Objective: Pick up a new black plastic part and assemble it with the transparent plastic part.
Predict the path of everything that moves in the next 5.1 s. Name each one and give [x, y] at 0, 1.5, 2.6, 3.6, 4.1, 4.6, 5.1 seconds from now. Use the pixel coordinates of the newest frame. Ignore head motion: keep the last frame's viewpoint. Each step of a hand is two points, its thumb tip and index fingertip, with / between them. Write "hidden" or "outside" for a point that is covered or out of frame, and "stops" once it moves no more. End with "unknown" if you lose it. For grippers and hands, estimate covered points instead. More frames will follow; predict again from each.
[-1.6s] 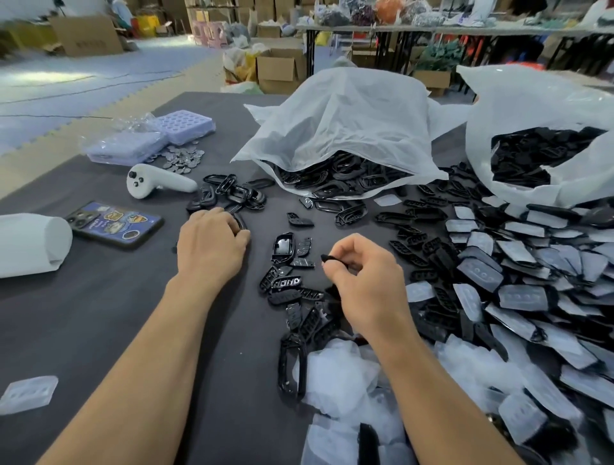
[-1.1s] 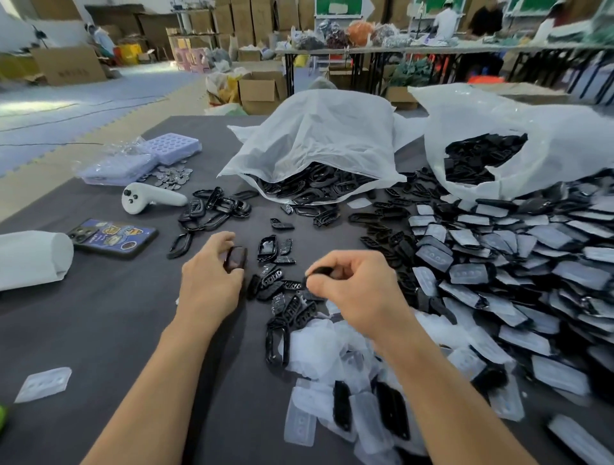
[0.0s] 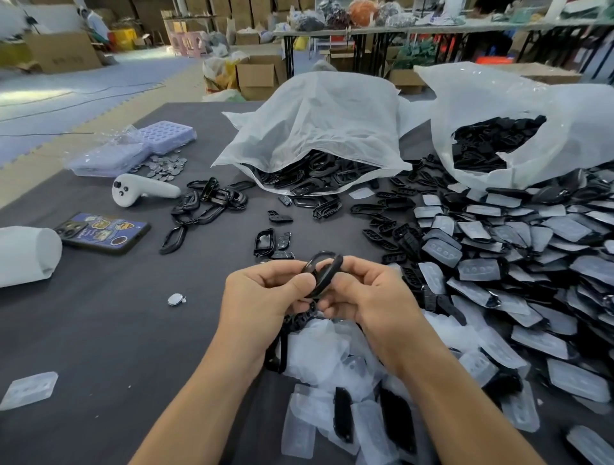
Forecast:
black plastic oval frame: [322, 271] [319, 258] [329, 298] [319, 283] [321, 270] [313, 275] [321, 273]
black plastic button insert: [329, 279] hidden hidden [321, 282] [323, 271] [315, 275] [321, 274]
left hand: [312, 279]/[316, 266] [303, 264]/[312, 267] [322, 297]/[333, 288] [328, 289]/[323, 271] [323, 281]/[316, 257] [310, 279]/[313, 258] [312, 297]/[317, 270]
right hand: [329, 280]/[315, 274] [313, 283]/[319, 306] [325, 306]/[349, 331] [338, 290]/[333, 270] [338, 279]/[334, 283] [329, 288]/[332, 306] [335, 282]/[337, 271]

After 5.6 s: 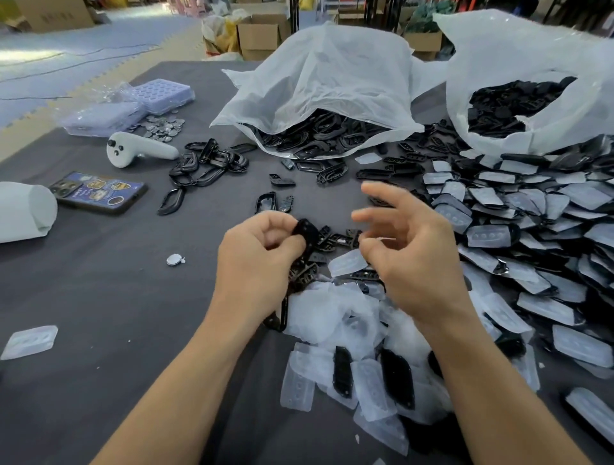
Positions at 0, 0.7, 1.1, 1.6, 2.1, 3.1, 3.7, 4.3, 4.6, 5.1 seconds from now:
black plastic oval frame: [304, 236] [297, 247] [290, 239] [319, 265] [317, 264] [327, 256] [335, 256] [325, 247] [325, 258] [327, 261]
black plastic button insert: [304, 236] [298, 247] [292, 239] [320, 265] [318, 264] hidden hidden hidden hidden hidden
translucent plastic pad: [347, 263] [343, 269] [346, 253] [340, 245] [342, 253] [332, 259] [335, 257] [325, 245] [325, 257] [327, 261]
left hand: [303, 240]/[305, 228] [292, 246]/[303, 223] [287, 240]/[290, 215] [320, 266]/[338, 237] [317, 266]/[335, 244] [337, 247]/[331, 233] [329, 260]/[340, 236] [318, 250]/[322, 229] [309, 247]/[317, 239] [315, 248]/[320, 245]
right hand: [366, 241]/[359, 191] [336, 267]/[330, 259] [355, 247]/[342, 238] [336, 238]/[339, 229] [336, 241]/[335, 244] [328, 237]/[331, 240] [331, 232]/[349, 244] [329, 248]/[338, 249] [328, 256]/[334, 257] [326, 256]/[328, 257]

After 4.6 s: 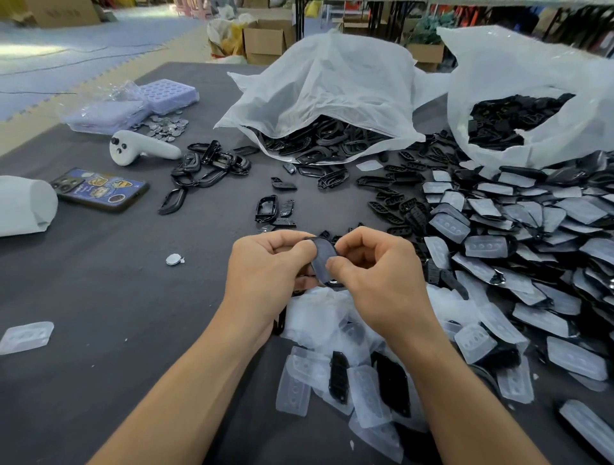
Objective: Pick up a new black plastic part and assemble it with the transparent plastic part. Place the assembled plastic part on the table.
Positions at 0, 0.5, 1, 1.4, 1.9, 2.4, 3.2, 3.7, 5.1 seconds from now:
black plastic oval frame: [325, 262] [326, 265] [335, 252] [329, 257] [329, 253] hidden hidden hidden hidden
translucent plastic pad: [325, 261] [326, 265] [335, 251] [329, 257] [326, 253] hidden hidden hidden hidden
black plastic oval frame: [211, 177] [211, 177] [211, 177] [211, 177] [211, 177] [211, 177] [211, 177] [231, 182] [318, 242]
glossy black plastic shell: [267, 209] [267, 209] [267, 209] [267, 209] [267, 209] [258, 204] [248, 198] stops
black plastic oval frame: [333, 179] [333, 179] [333, 179] [333, 179] [333, 179] [333, 179] [314, 183] [303, 199] [303, 199]
left hand: [310, 250]/[317, 243] [315, 252]/[321, 249] [323, 259]/[325, 244] [321, 253]/[326, 238] [310, 241]/[318, 226] [276, 216]/[284, 204] [245, 198]/[237, 180] [217, 187]/[227, 181] [322, 241]/[328, 235]
right hand: [328, 260]/[334, 261] [326, 260]/[328, 261] [328, 267]/[331, 249] [342, 264]/[338, 256] [324, 272]/[326, 247] [466, 217]/[467, 181] [326, 192]/[315, 178] [343, 218]/[313, 205] [333, 247]/[330, 247]

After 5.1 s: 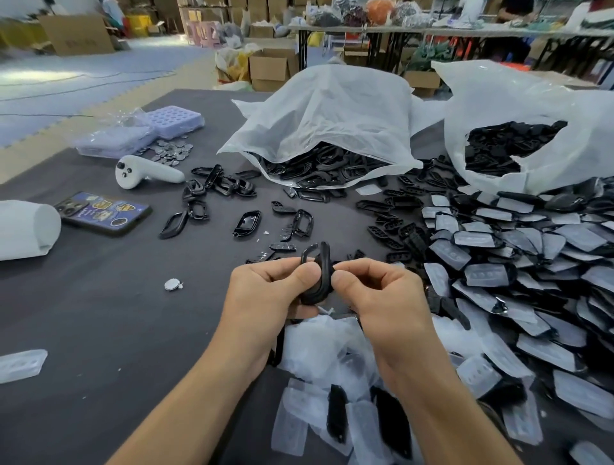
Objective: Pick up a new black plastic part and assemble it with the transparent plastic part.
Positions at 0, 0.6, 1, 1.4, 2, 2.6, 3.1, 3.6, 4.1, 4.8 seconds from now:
black plastic oval frame: [316, 272] [327, 270] [325, 287] [299, 277] [296, 291] [314, 312] [296, 291] [309, 292] [307, 295] [313, 285]
black plastic button insert: [326, 268] [329, 269] [326, 286] [301, 273] [300, 286] [321, 308] [301, 286] [314, 288] [315, 285] [316, 282]
translucent plastic pad: hidden hidden hidden hidden [326, 300] [341, 276] [347, 271] [342, 269] [336, 293] [339, 276]
left hand: [320, 270]/[326, 263] [317, 288]/[326, 267] [316, 281]/[327, 277] [293, 282]/[299, 264] [302, 290]/[319, 271] [322, 308]/[340, 283] [302, 287]/[312, 274] [309, 290]/[317, 272] [316, 293]/[324, 273] [315, 287]/[319, 269]
right hand: [332, 275]/[328, 275] [327, 285]/[324, 278] [334, 291]/[331, 282] [339, 291]/[324, 276] [330, 288]/[323, 301] [348, 265]/[339, 281] [343, 280]/[346, 259] [342, 268]/[338, 274] [329, 284]/[329, 275] [339, 272]/[336, 268]

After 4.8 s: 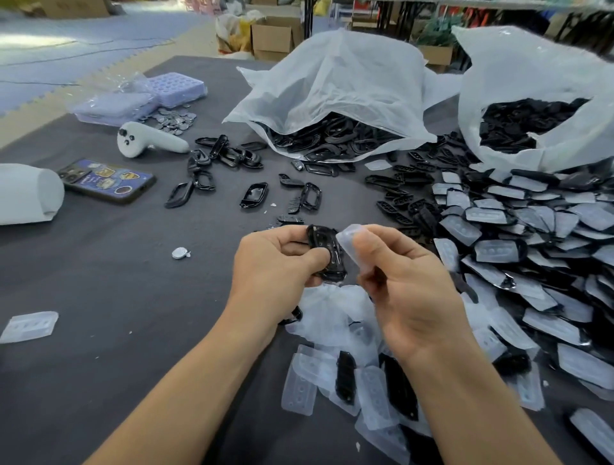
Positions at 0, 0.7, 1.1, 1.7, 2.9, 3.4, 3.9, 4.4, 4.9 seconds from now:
black plastic oval frame: [326, 253] [348, 258] [350, 254] [346, 263] [349, 268] [347, 267] [340, 257] [347, 265] [346, 253]
translucent plastic pad: [353, 244] [346, 244] [350, 246] [346, 262] [349, 268] [347, 268] [340, 257] [345, 265] [342, 253]
left hand: [325, 258]/[330, 239] [357, 263]/[348, 222] [343, 253]/[347, 227] [331, 252]/[348, 247] [330, 254]/[346, 257] [326, 253]/[340, 259] [314, 260]/[334, 239] [333, 250]/[338, 254] [319, 247]/[332, 245]
right hand: [354, 240]/[350, 237] [340, 241]/[352, 249] [345, 240]/[356, 250] [335, 251]/[348, 250] [341, 259]/[340, 252] [342, 249]/[338, 247] [352, 261]/[344, 247] [339, 269]/[335, 259] [340, 270]/[339, 236]

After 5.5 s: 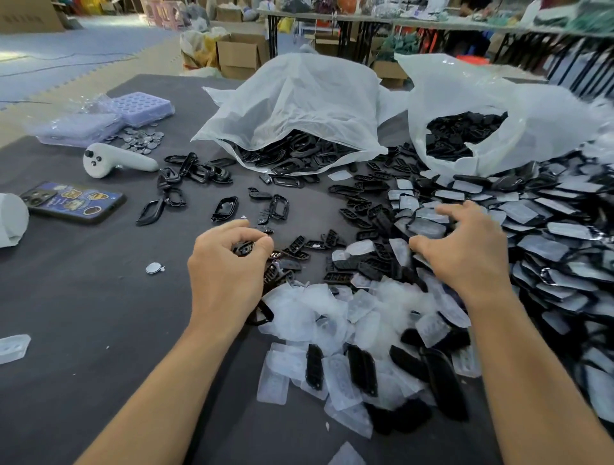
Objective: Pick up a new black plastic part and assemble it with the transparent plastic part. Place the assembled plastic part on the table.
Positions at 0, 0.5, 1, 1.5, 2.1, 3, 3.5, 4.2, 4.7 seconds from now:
black plastic oval frame: [150, 213] [150, 213] [169, 207] [210, 219] [297, 227] [300, 224] [302, 225] [290, 223] [280, 226]
black plastic button insert: hidden [293, 246] [306, 222] [296, 223] [303, 234] [314, 219] [305, 228] [291, 227] [282, 231]
left hand: [265, 237]/[271, 240] [190, 226]/[199, 209] [169, 217]/[175, 205] [195, 233]/[212, 206] [282, 237]/[288, 221] [308, 246]/[316, 257] [303, 246]/[300, 225] [286, 237]/[290, 226] [271, 227]/[274, 229]
right hand: [409, 240]/[428, 214] [305, 249]/[292, 242] [311, 230]/[303, 237] [306, 224]/[287, 217] [319, 237]/[308, 224] [316, 233]/[314, 230] [302, 244]/[299, 238] [291, 239]/[291, 242] [279, 249]/[280, 245]

